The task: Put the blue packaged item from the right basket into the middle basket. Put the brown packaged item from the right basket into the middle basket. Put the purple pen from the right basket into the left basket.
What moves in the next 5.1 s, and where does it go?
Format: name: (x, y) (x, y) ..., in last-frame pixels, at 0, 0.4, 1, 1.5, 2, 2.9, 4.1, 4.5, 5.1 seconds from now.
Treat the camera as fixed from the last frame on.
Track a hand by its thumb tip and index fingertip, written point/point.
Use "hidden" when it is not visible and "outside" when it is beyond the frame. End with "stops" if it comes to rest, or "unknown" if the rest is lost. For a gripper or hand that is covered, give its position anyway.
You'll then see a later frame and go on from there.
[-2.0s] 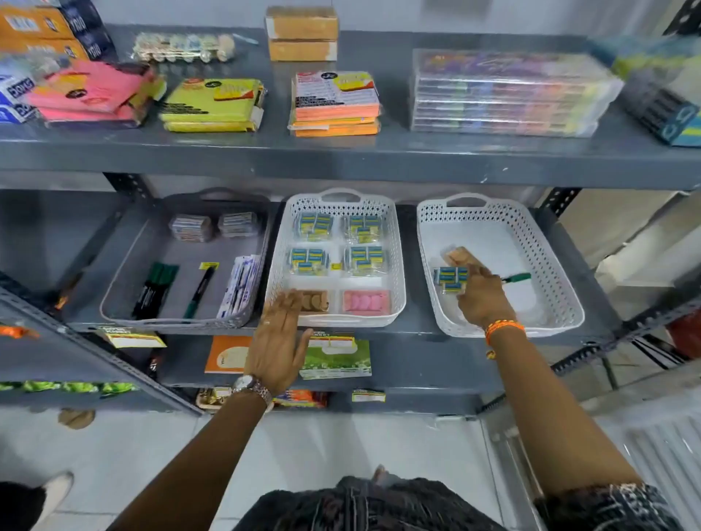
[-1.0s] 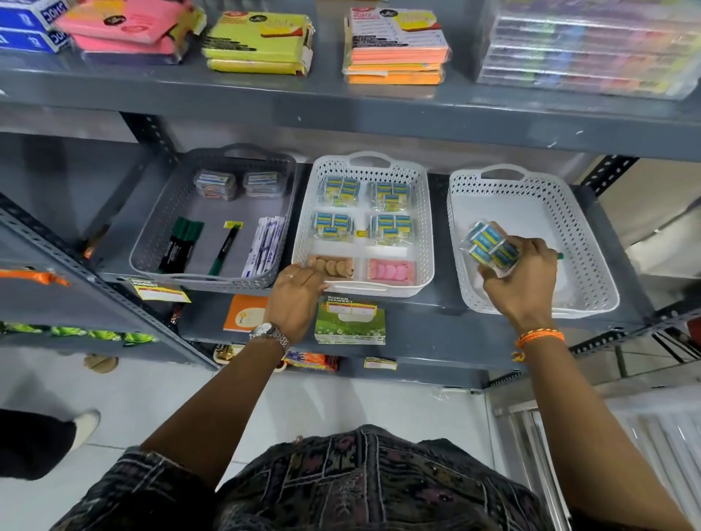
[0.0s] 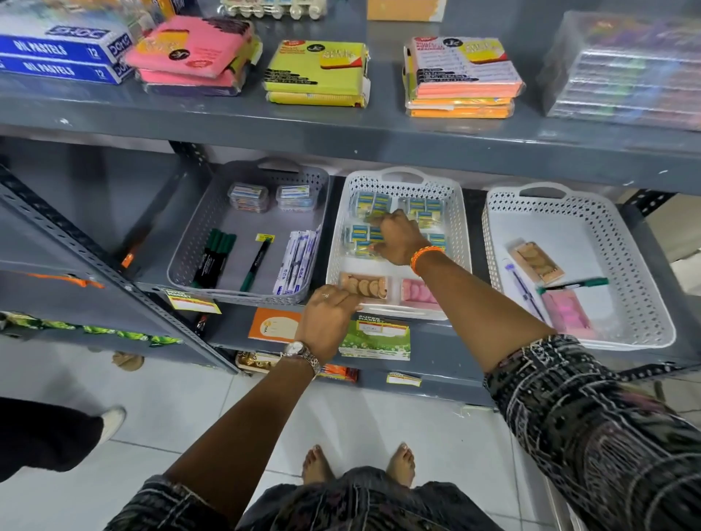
brown biscuit-shaped eraser pack: (536, 262) (536, 262) (535, 260) (521, 253) (382, 274) (364, 281) stops
purple and white pen: (525, 291) (525, 291) (525, 291) (525, 291) (525, 291) (521, 284) (513, 247) (331, 235) (280, 260)
left hand: (343, 312)/(358, 302) (340, 310)/(357, 303) (347, 310)/(358, 302) (341, 311)/(358, 300) (340, 312)/(359, 301) (344, 308)/(354, 303) (302, 305)/(310, 289) (228, 291)/(224, 283) (206, 290)/(209, 295)
right hand: (373, 248)/(372, 220) (494, 234)/(510, 218) (542, 276)/(555, 279) (526, 281)/(533, 260) (402, 290)/(392, 263) (528, 283)/(542, 290) (500, 243)/(510, 244) (325, 233)/(336, 227) (287, 256)/(292, 239)

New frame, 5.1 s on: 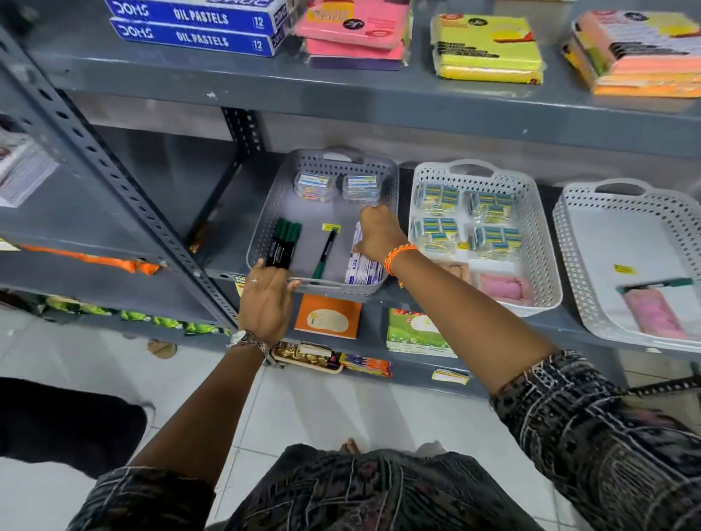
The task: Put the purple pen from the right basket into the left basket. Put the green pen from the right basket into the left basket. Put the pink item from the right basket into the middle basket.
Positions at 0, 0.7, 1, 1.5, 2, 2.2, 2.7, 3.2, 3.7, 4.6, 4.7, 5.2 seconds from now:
green-capped black pen: (656, 285) (656, 285) (688, 282) (607, 256) (636, 234) (590, 214) (333, 237) (303, 252) stops
pink eraser pack: (654, 313) (654, 313) (654, 313) (654, 313) (654, 313) (654, 313) (654, 313) (654, 313) (654, 313) (621, 308) (618, 307) (576, 250)
left hand: (286, 277)/(285, 283) (326, 278)/(324, 283) (329, 278)/(325, 282) (328, 278)/(325, 284) (331, 278)/(327, 285) (333, 279)/(328, 281) (262, 288)/(266, 269) (256, 295)/(266, 274) (303, 283)/(311, 268) (370, 293)/(381, 263) (370, 292)/(383, 263) (387, 289)/(387, 263)
right hand: (364, 245)/(369, 228) (600, 251)/(602, 252) (635, 282)/(666, 287) (620, 274)/(640, 271) (619, 259)/(622, 244) (562, 240)/(572, 224) (333, 249)/(344, 249) (302, 262)/(310, 255) (389, 241)/(393, 229) (620, 310)/(651, 316) (617, 297)/(649, 313) (577, 268)/(582, 241)

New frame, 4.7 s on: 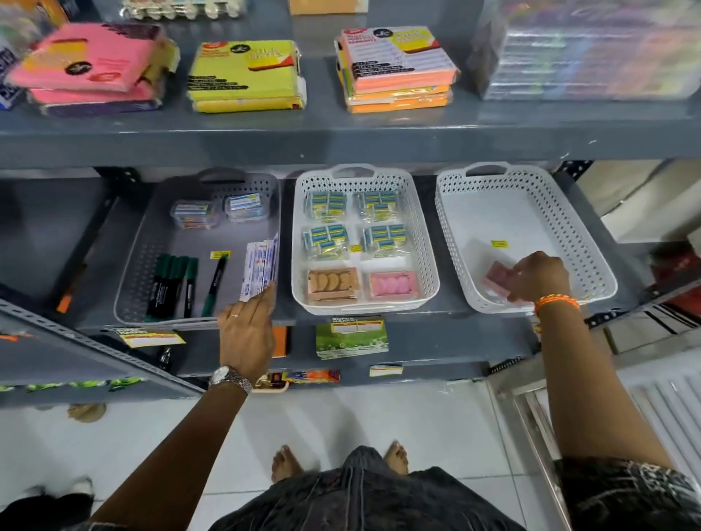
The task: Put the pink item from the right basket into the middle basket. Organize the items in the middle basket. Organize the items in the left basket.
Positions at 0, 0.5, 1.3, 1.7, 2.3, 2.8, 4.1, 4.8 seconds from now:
pink eraser pack: (502, 279) (448, 237) (385, 278) (383, 280) (383, 281) (391, 280) stops
green-capped black pen: (215, 285) (215, 285) (215, 285) (215, 285) (215, 285) (215, 285) (215, 285) (200, 296)
left hand: (260, 318)/(268, 285) (273, 312)/(272, 285) (319, 278)/(313, 247) (326, 301)/(338, 273) (326, 299)/(339, 274) (330, 267)/(325, 219) (199, 273)/(184, 237) (134, 293)/(134, 263)
right hand: (490, 273)/(519, 282) (441, 258)/(443, 232) (407, 295)/(386, 266) (398, 296)/(391, 278) (398, 300)/(387, 274) (391, 261)/(380, 218) (323, 253)/(316, 225) (205, 297)/(197, 299)

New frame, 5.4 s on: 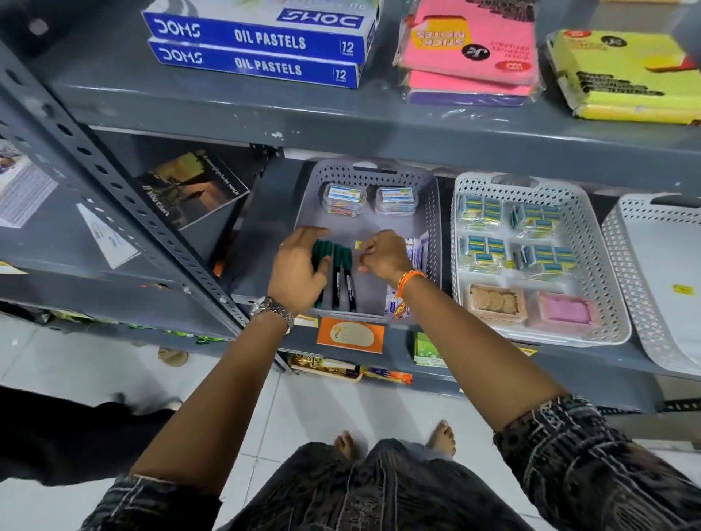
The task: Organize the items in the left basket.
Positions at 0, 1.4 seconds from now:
left hand: (324, 260)/(325, 233) (340, 289)/(340, 240)
right hand: (366, 267)/(364, 260) (394, 266)/(401, 241)

